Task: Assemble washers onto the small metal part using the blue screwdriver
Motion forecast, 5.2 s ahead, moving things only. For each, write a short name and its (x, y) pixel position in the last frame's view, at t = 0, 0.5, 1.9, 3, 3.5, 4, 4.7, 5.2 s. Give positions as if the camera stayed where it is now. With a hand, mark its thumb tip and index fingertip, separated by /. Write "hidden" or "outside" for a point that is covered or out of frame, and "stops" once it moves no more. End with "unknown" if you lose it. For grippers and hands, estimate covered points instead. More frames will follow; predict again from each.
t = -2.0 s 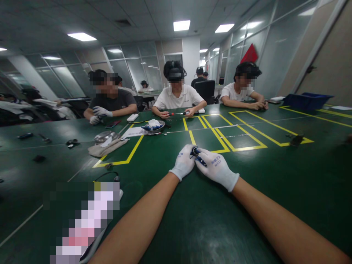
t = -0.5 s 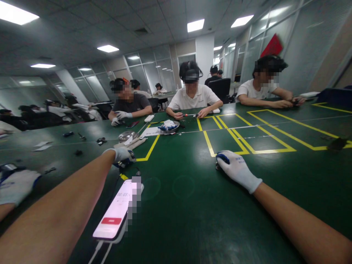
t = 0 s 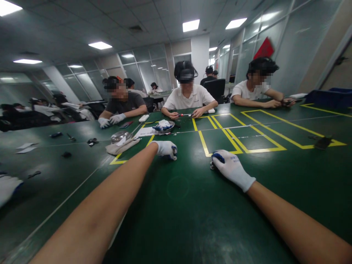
small black part with round metal end: (174, 151) (199, 147) (200, 151) stops
left hand: (175, 161)/(176, 156) (204, 151)/(205, 146) (203, 154)/(202, 147) (205, 157)/(209, 151) (203, 156)/(207, 149) stops
right hand: (215, 157)/(214, 160) (211, 160)/(211, 159) (215, 161)/(216, 164) (209, 159)/(207, 153) (208, 160)/(206, 153) stops

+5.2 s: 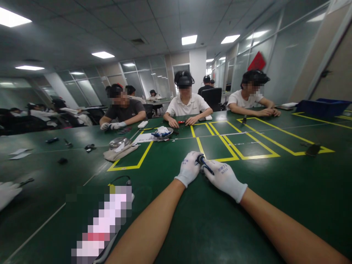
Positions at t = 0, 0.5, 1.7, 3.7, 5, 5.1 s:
right hand: (205, 168)/(203, 162) (207, 165)/(203, 162) (293, 151)/(297, 148) unknown

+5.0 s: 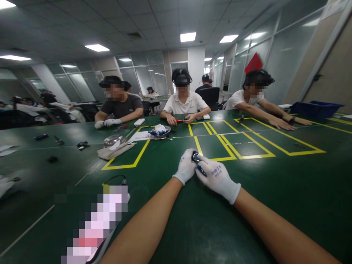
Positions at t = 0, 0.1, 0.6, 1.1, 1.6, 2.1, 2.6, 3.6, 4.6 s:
right hand: (196, 168)/(193, 160) (196, 168)/(194, 160) (198, 169)/(198, 167) (199, 167)/(199, 166) (199, 168)/(198, 165) (204, 163)/(204, 160) (198, 168)/(199, 168) (201, 159)/(199, 161) (202, 158)/(202, 159)

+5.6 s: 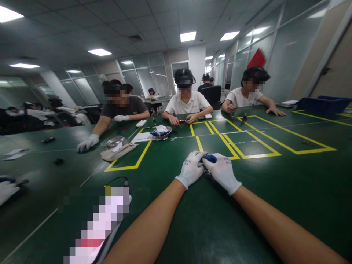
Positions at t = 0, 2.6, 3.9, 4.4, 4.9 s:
right hand: (204, 158)/(206, 161) (200, 179)/(201, 168) (208, 160)/(205, 157) (208, 160)/(206, 158) (204, 165)/(201, 159)

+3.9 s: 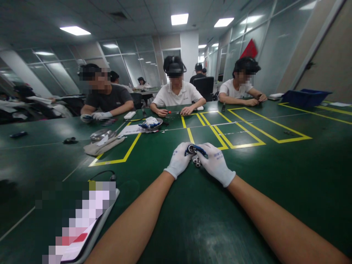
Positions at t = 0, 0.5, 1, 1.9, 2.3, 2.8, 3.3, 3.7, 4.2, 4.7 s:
right hand: (198, 152)/(195, 148) (198, 152)/(196, 149) (194, 156)/(191, 151) (195, 156)/(192, 150) (193, 157)/(191, 150) (196, 153)/(194, 151) (191, 160)/(192, 157) (191, 159)/(191, 159) (196, 152)/(194, 150) (195, 151)/(195, 153)

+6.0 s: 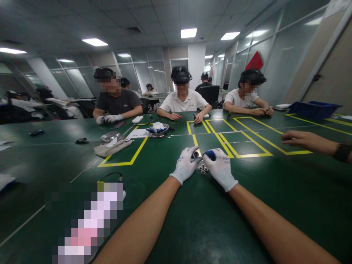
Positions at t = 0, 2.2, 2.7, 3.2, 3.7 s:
right hand: (207, 155)/(207, 157) (218, 162)/(214, 161) (211, 168)/(208, 164) (212, 163)/(213, 162) (211, 163)/(213, 162)

